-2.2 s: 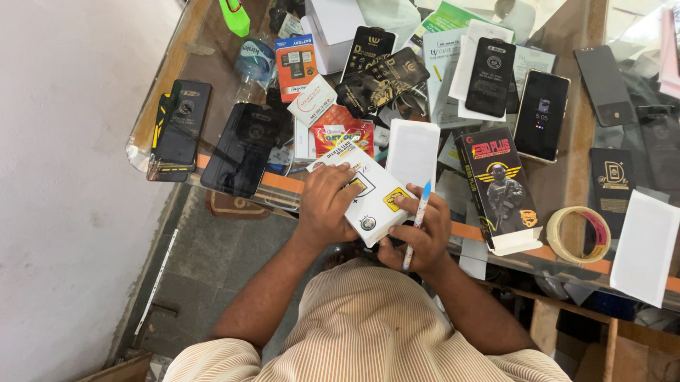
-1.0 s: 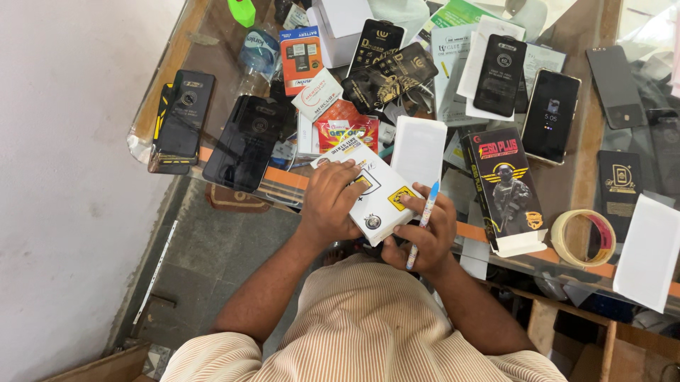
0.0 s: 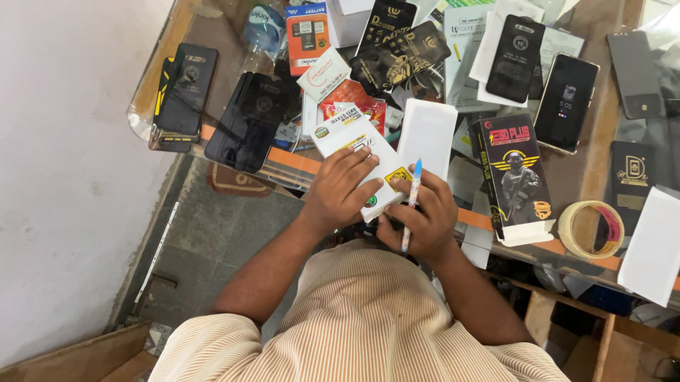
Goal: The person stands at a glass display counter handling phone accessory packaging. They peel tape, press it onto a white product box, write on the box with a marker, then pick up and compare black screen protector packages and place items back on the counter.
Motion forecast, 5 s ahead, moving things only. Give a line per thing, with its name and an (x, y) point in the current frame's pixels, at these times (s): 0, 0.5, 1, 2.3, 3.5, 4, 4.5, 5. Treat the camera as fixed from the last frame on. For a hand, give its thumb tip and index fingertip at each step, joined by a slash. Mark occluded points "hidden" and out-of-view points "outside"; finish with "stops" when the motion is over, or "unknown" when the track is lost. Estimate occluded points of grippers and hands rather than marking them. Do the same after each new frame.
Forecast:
white product box with yellow logo: (361, 162) (359, 160) (366, 140) (372, 151) stops
patterned pen with blue tip: (411, 206) (439, 204) (453, 229) (434, 234) (432, 238) (433, 241) (428, 242) (420, 235)
left hand: (379, 197)/(377, 180) (378, 188)/(360, 177) (391, 170)/(377, 144) (394, 172)/(371, 150) stops
right hand: (382, 211)/(392, 207) (402, 223)/(414, 210) (444, 220)/(444, 196) (386, 200)/(404, 203) (388, 194)/(409, 201) (388, 201)/(407, 204) (382, 203)/(402, 207) (389, 207)/(403, 207)

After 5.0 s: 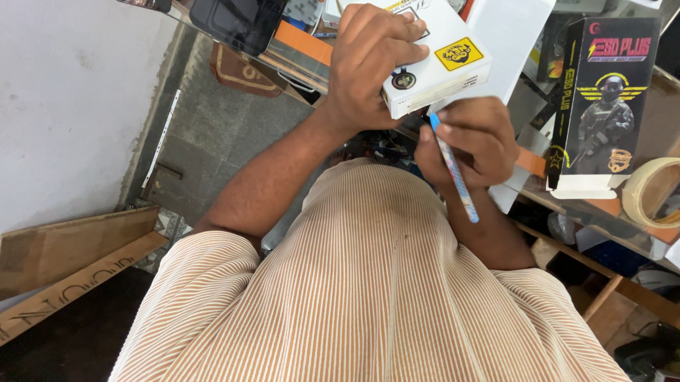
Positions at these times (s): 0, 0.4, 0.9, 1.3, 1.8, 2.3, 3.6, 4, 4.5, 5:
patterned pen with blue tip: (454, 167) (463, 181) (460, 177) (453, 178) (452, 177) (450, 172) (452, 173) (450, 174) (454, 175) (456, 175)
left hand: (442, 85)/(421, 51) (439, 90)/(423, 55) (441, 92)/(422, 57) (442, 94)/(418, 59) (440, 93)/(417, 59) (438, 90)/(416, 57) (438, 92)/(412, 59) stops
right hand: (424, 126)/(442, 129) (426, 128)/(445, 136) (420, 116)/(441, 126) (415, 117)/(438, 130) (418, 116)/(438, 129) (418, 112)/(440, 124) (422, 114)/(440, 122) (422, 115)/(438, 124) (426, 116)/(446, 125) (430, 111)/(449, 124)

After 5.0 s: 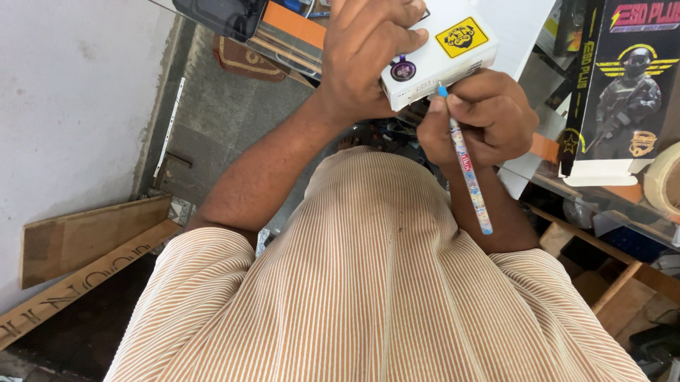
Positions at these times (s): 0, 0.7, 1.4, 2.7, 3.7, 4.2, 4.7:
patterned pen with blue tip: (464, 159) (467, 157) (483, 156) (469, 145) (469, 149) (472, 155) (468, 149)
left hand: (444, 74)/(416, 39) (443, 73)/(417, 37) (441, 62)/(417, 31) (435, 60)/(412, 33) stops
right hand: (436, 92)/(457, 105) (441, 93)/(460, 105) (451, 102)/(467, 106) (437, 83)/(458, 94) stops

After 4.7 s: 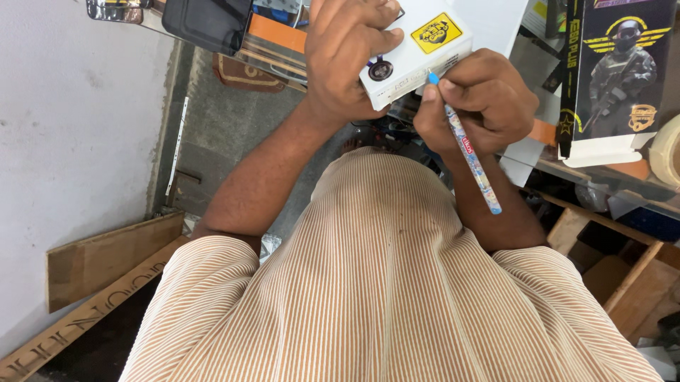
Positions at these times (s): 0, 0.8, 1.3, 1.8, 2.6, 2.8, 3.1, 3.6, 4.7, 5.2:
patterned pen with blue tip: (464, 142) (472, 141) (472, 141) (477, 147) (474, 142) (474, 141) (469, 155) (431, 151) (440, 157) (439, 156)
right hand: (429, 82)/(450, 90) (437, 81)/(459, 90) (439, 79)/(460, 90) (442, 82)/(464, 93) (442, 77)/(465, 89) (445, 76)/(466, 88) (434, 98)/(453, 104) (403, 98)/(421, 109) (402, 105)/(425, 116) (403, 100)/(425, 113)

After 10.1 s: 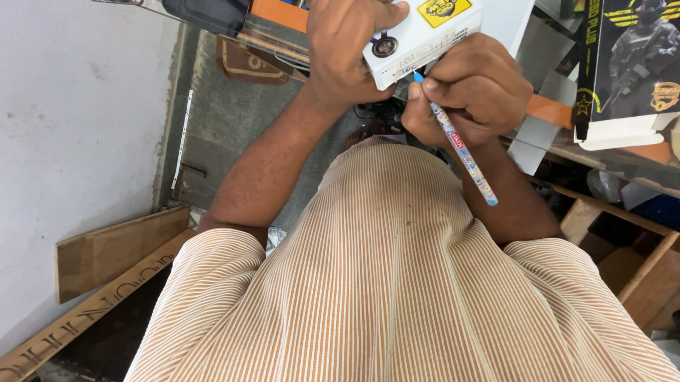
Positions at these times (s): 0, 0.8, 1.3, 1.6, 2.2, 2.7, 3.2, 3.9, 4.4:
patterned pen with blue tip: (455, 138) (466, 139) (469, 138) (472, 140) (469, 140) (465, 139) (462, 136) (470, 138) (470, 135)
right hand: (415, 81)/(436, 93) (427, 77)/(451, 92) (430, 77)/(454, 92) (435, 77)/(459, 91) (433, 77)/(456, 93) (428, 80)/(452, 92) (425, 75)/(449, 89) (433, 76)/(457, 88) (434, 72)/(457, 86)

